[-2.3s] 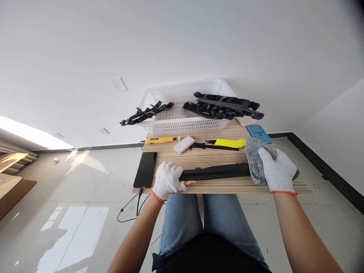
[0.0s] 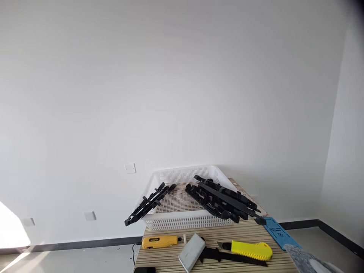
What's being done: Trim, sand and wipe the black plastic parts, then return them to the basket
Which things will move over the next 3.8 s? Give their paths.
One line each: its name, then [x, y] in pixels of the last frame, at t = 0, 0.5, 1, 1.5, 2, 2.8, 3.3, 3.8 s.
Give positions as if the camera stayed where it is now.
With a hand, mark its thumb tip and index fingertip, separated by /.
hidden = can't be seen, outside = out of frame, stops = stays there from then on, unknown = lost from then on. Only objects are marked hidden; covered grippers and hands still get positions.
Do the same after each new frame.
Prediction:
gray cloth: hidden hidden outside outside outside outside [221, 255] outside

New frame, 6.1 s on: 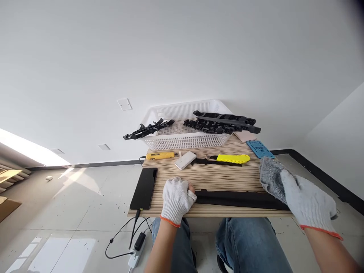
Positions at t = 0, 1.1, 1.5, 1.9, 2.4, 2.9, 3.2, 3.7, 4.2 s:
long black plastic part: [239, 199] [223, 195] [235, 192] [233, 190] [226, 192] [239, 189] [223, 193] [247, 188] [216, 194]
gray cloth: hidden [245, 191] [223, 189] [203, 188] [255, 180] [208, 190] [226, 190] [214, 187] [237, 186]

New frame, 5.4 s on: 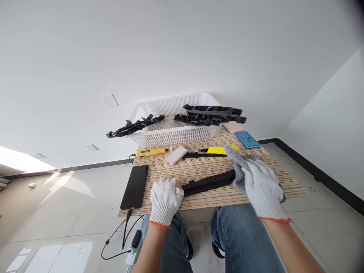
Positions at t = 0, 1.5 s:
long black plastic part: [216, 181] [224, 188]
gray cloth: [245, 168] [264, 156]
right hand: [240, 170]/[238, 163] [271, 164]/[265, 162]

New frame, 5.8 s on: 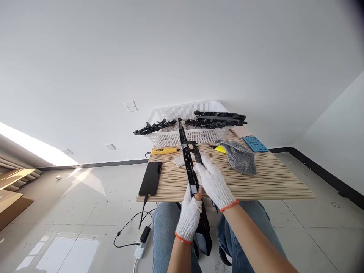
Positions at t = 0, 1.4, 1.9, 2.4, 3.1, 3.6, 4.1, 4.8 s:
long black plastic part: [192, 178] [190, 173] [191, 174] [191, 175] [186, 163] [185, 161] [186, 153] [194, 149]
black caliper: [200, 163] [192, 160] [193, 162] [194, 160] [202, 157] [195, 173] [197, 177] [202, 175]
left hand: [203, 187]/[201, 179] [200, 185]/[200, 173] [200, 184]/[199, 173] [199, 188]/[197, 175] [191, 192]/[185, 177] [195, 191]/[187, 172] [200, 196]/[189, 175] [202, 192]/[191, 178]
right hand: [194, 163]/[195, 155] [190, 157]/[192, 160] [192, 159]/[196, 165] [191, 157]/[197, 164] [199, 158]/[205, 163] [193, 173]/[199, 174] [194, 175]/[202, 187] [202, 180]/[206, 179]

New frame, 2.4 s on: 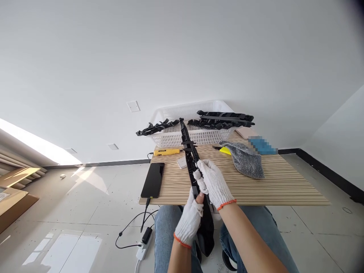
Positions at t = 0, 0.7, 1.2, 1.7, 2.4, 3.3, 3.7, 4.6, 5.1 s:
long black plastic part: [194, 177] [190, 165] [188, 163] [189, 154] [197, 150] [192, 153] [189, 153] [195, 61] [167, 100]
black caliper: [197, 162] [206, 159] [199, 175] [201, 180] [207, 178] [209, 176] [216, 170] [214, 174] [214, 174]
left hand: [202, 191]/[200, 177] [195, 196]/[188, 179] [199, 195]/[190, 174] [204, 199]/[193, 177] [205, 196]/[194, 180] [202, 194]/[194, 179] [198, 184]/[197, 168] [181, 188]/[179, 172] [183, 194]/[185, 181]
right hand: [195, 158]/[200, 166] [204, 160]/[210, 166] [196, 176]/[202, 177] [198, 178]/[206, 190] [206, 183]/[209, 182] [211, 176]/[212, 181] [217, 167]/[215, 165] [188, 33]/[193, 41] unknown

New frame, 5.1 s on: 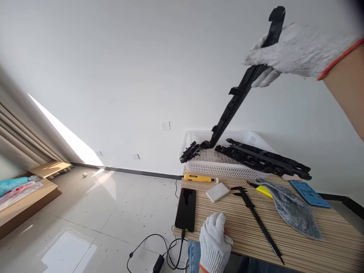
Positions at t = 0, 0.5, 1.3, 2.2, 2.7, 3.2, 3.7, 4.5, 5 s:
long black plastic part: [220, 135] [196, 145] [191, 153] [196, 149] stops
long black plastic part: hidden hidden hidden hidden [253, 155] [253, 160] [253, 157] [306, 163] [280, 263]
left hand: [219, 230]/[224, 216] [221, 231]/[227, 221] [221, 231]/[227, 223] [237, 195]/[242, 181] [252, 168]/[265, 157] [235, 162]/[243, 156] [231, 159]/[243, 156] [269, 141]/[237, 153] [232, 140]/[220, 134]

